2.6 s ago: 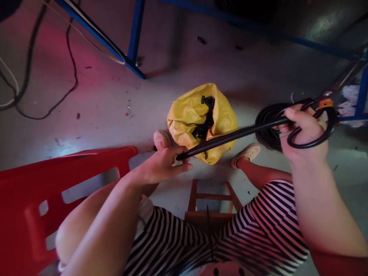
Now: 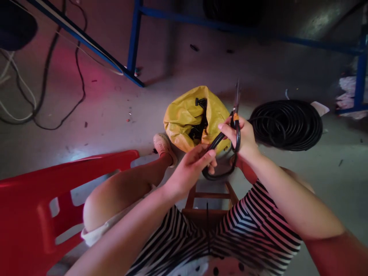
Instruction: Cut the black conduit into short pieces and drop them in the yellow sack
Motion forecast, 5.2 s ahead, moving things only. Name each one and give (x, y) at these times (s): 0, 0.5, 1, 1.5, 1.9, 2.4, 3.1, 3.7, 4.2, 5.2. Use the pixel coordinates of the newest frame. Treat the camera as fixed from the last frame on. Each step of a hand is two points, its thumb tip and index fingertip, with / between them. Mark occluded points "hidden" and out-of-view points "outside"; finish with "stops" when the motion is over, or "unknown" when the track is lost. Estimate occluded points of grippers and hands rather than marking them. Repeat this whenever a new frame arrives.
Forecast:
black-handled scissors: hidden (235, 125) (248, 118) (213, 154) (211, 158) (213, 156) (214, 154) (210, 157) (209, 160) (200, 157)
black corrugated conduit: (215, 143) (206, 143) (193, 137) (191, 134) (194, 137) (195, 139) (195, 140) (193, 142) (198, 148) (188, 147)
left hand: (216, 152)/(213, 156) (201, 148)/(201, 151) (182, 142)/(186, 141) (183, 140)/(185, 139) (188, 143)/(191, 140) (191, 144)/(193, 142) (190, 145)/(192, 143) (192, 145)/(193, 144) (193, 152)/(196, 153) (188, 150)/(187, 152)

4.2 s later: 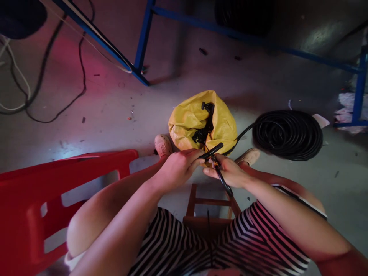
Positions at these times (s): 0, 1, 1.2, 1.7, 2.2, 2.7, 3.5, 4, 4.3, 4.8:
black-handled scissors: (217, 169) (207, 163) (207, 163) (206, 161) (203, 157) (203, 157) (213, 146) (263, 130) (263, 128) (251, 129)
black corrugated conduit: (207, 155) (195, 153) (194, 153) (195, 153) (191, 150) (191, 149) (198, 153) (226, 149) (222, 144) (214, 143)
left hand: (203, 160)/(204, 160) (194, 156)/(193, 158) (194, 155)/(193, 158) (194, 156)/(194, 158) (191, 153)/(192, 154) (190, 151)/(190, 152) (200, 157)/(201, 149) (216, 160)/(208, 169) (212, 154)/(216, 153) (210, 152)/(212, 152)
right hand: (203, 172)/(208, 165) (195, 166)/(206, 172) (194, 165)/(206, 172) (194, 165)/(206, 171) (190, 158)/(202, 167) (190, 156)/(202, 166) (198, 155)/(206, 156) (242, 132)/(245, 137) (244, 130)/(246, 135) (231, 133)/(238, 135)

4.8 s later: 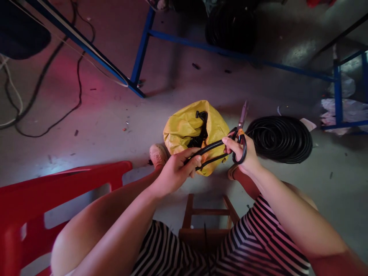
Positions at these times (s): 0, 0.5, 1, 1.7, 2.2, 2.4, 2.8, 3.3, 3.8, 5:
black-handled scissors: (240, 133) (239, 143) (215, 170) (216, 166) (214, 165) (215, 165) (214, 170) (208, 171) (205, 168) (206, 161)
black corrugated conduit: (207, 149) (194, 137) (193, 146) (199, 151) (198, 152) (198, 154) (198, 159) (192, 161) (191, 158) (189, 157)
left hand: (203, 157)/(205, 158) (184, 150)/(189, 143) (187, 153)/(191, 146) (193, 157)/(197, 149) (194, 159)/(198, 150) (194, 160)/(199, 152) (193, 166)/(201, 158) (188, 167)/(194, 164) (188, 163)/(190, 166) (191, 160)/(189, 165)
right hand: (222, 138)/(229, 140) (226, 149)/(225, 153) (201, 176)/(210, 176) (203, 171)/(208, 174) (202, 171)/(210, 174) (202, 171)/(210, 174) (200, 173)/(204, 176) (196, 175)/(209, 182) (193, 171)/(205, 178) (195, 166)/(208, 171)

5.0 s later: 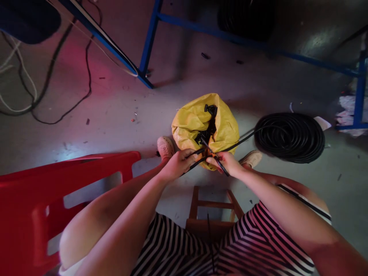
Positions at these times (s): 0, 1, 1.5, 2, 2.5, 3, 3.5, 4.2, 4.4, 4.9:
black-handled scissors: (215, 157) (218, 164) (221, 163) (221, 163) (220, 166) (218, 166) (218, 164) (216, 159) (223, 152) (238, 143)
black corrugated conduit: (198, 152) (203, 146) (205, 150) (206, 150) (206, 158) (203, 157) (201, 156) (200, 156) (206, 160) (212, 141)
left hand: (200, 155)/(198, 159) (202, 153)/(201, 157) (204, 155)/(204, 159) (205, 155)/(205, 159) (203, 165)/(204, 165) (201, 164)/(201, 166) (199, 161)/(200, 162) (199, 160)/(197, 165) (207, 164)/(206, 166) (204, 151)/(201, 157)
right hand: (204, 161)/(216, 166) (208, 170)/(211, 168) (209, 167)/(213, 168) (208, 166)/(211, 166) (208, 169)/(212, 171) (208, 169)/(221, 177) (206, 168)/(218, 173) (206, 165)/(216, 171) (208, 165)/(214, 161) (227, 143)/(230, 151)

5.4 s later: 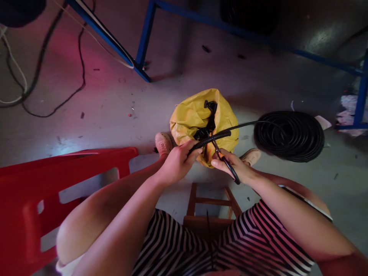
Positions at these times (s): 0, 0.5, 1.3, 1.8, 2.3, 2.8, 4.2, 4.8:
black-handled scissors: (221, 156) (222, 156) (218, 161) (217, 163) (220, 150) (245, 137) (238, 137) (225, 161)
black corrugated conduit: (207, 140) (208, 143) (209, 149) (206, 148) (204, 158) (217, 154) (214, 149) (200, 138)
left hand: (201, 150)/(200, 153) (202, 152)/(202, 153) (205, 155)/(205, 153) (202, 155)/(203, 153) (206, 162)/(205, 158) (216, 164)/(212, 161) (210, 157)/(212, 158) (196, 146)/(195, 144)
right hand: (210, 161)/(217, 163) (212, 157)/(218, 167) (206, 165)/(215, 169) (203, 165)/(216, 170) (205, 159)/(213, 160) (228, 148)/(230, 148) (222, 140)/(226, 143) (214, 162)/(214, 167)

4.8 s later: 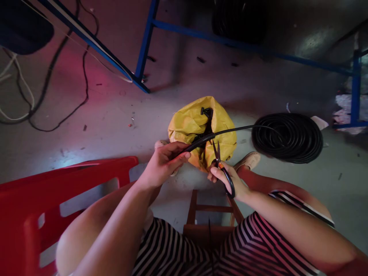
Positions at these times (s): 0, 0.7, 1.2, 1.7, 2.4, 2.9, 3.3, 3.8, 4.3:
black corrugated conduit: (195, 144) (199, 149) (201, 151) (202, 153) (202, 157) (198, 157) (201, 156) (205, 156) (203, 157)
left hand: (191, 153)/(191, 151) (194, 157)/(197, 151) (197, 158)/(200, 151) (198, 160)/(201, 153) (199, 162)/(203, 156) (195, 164)/(199, 160) (204, 159)/(202, 154) (204, 159)/(205, 155) (203, 160)/(205, 155)
right hand: (210, 168)/(211, 173) (206, 180)/(216, 176) (210, 172)/(219, 172) (210, 172)/(218, 172) (210, 172)/(219, 173) (208, 169)/(221, 178) (207, 171)/(219, 178) (207, 171)/(215, 176) (206, 169)/(218, 174)

